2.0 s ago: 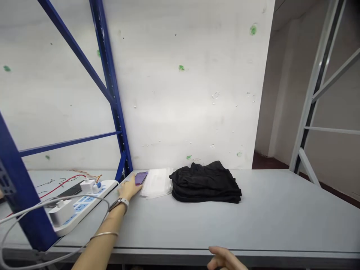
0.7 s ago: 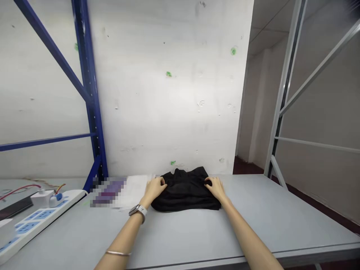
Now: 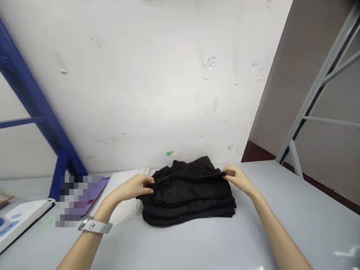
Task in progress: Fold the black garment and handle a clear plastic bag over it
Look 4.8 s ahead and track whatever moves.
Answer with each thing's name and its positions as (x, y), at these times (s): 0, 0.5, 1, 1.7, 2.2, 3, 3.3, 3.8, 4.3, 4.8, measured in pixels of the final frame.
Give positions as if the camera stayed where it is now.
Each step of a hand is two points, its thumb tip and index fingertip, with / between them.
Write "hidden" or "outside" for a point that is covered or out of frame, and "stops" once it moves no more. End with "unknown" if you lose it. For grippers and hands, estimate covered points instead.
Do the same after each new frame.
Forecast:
black garment: (187, 182) (186, 178) (186, 177) (187, 174) (189, 186) (188, 187) (188, 185) (190, 186) (190, 181) (191, 183)
left hand: (153, 190)/(151, 193) (157, 186)/(158, 189) (153, 179)/(148, 188) (148, 186)/(150, 188) (171, 181)/(175, 176) (181, 190)/(181, 176) (178, 192)/(179, 173) (153, 204)/(161, 201) (149, 191)/(155, 193) (157, 171)/(154, 182)
right hand: (221, 174)/(222, 175) (217, 171)/(217, 174) (222, 166)/(221, 168) (234, 174)/(232, 177) (209, 173)/(203, 165) (195, 175)/(194, 166) (193, 197)/(189, 179) (233, 192)/(219, 184) (231, 176)/(231, 185) (225, 165)/(223, 170)

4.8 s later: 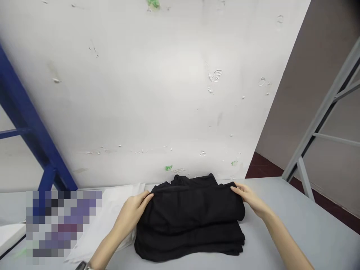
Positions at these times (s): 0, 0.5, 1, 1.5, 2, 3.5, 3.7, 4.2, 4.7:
black garment: (191, 206) (190, 204) (184, 208) (188, 205) (206, 203) (197, 201) (195, 201) (198, 205) (188, 203)
left hand: (153, 193)/(150, 205) (162, 197)/(166, 189) (161, 223)/(164, 201) (137, 206)/(148, 209) (193, 195)/(203, 193) (180, 198)/(187, 186) (198, 205)/(204, 197) (200, 214)/(200, 198) (145, 201)/(148, 194)
right hand: (231, 187)/(228, 192) (213, 186)/(214, 171) (200, 207)/(198, 191) unknown

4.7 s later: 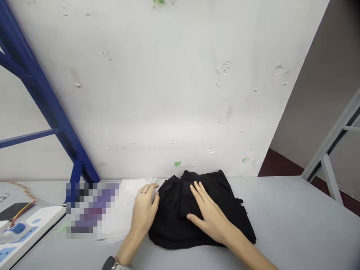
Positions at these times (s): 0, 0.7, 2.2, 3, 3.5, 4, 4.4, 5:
black garment: (197, 197) (196, 199) (186, 206) (184, 203) (186, 202) stops
clear Rockbros plastic bag: (128, 208) (165, 199) (167, 203) (171, 199) (177, 198) (179, 198) (187, 198) (185, 199)
left hand: (156, 193)/(159, 188) (175, 200)/(178, 203) (184, 206)/(189, 194) (183, 212)/(191, 206) (185, 214)/(193, 211) (186, 216)/(192, 220) (189, 220)/(193, 223) (175, 224)/(180, 227)
right hand: (190, 215)/(192, 186) (187, 213)/(188, 192) (177, 207)/(169, 197) (176, 203)/(170, 194) (188, 214)/(180, 195) (178, 201)/(176, 189) (192, 213)/(186, 193) (206, 217)/(199, 200)

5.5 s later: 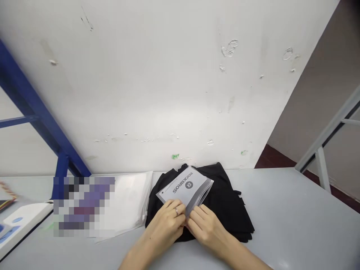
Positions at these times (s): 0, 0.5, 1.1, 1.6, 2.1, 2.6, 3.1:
black garment: (187, 193) (189, 197) (189, 199) (190, 199) (199, 205) (261, 188) (257, 192)
clear Rockbros plastic bag: (186, 192) (189, 196) (188, 199) (190, 200) (199, 206) (258, 187) (256, 192)
left hand: (179, 218)/(182, 230) (168, 219)/(172, 230) (198, 202)/(195, 185) (187, 200)/(186, 185) (183, 196)/(181, 181) (182, 198)/(182, 184) (183, 203)/(190, 190)
right hand: (190, 222)/(193, 234) (223, 189)/(223, 201) (194, 198)/(191, 182) (192, 201)/(191, 185) (209, 192)/(207, 184) (271, 183)/(274, 189) (220, 195)/(216, 187)

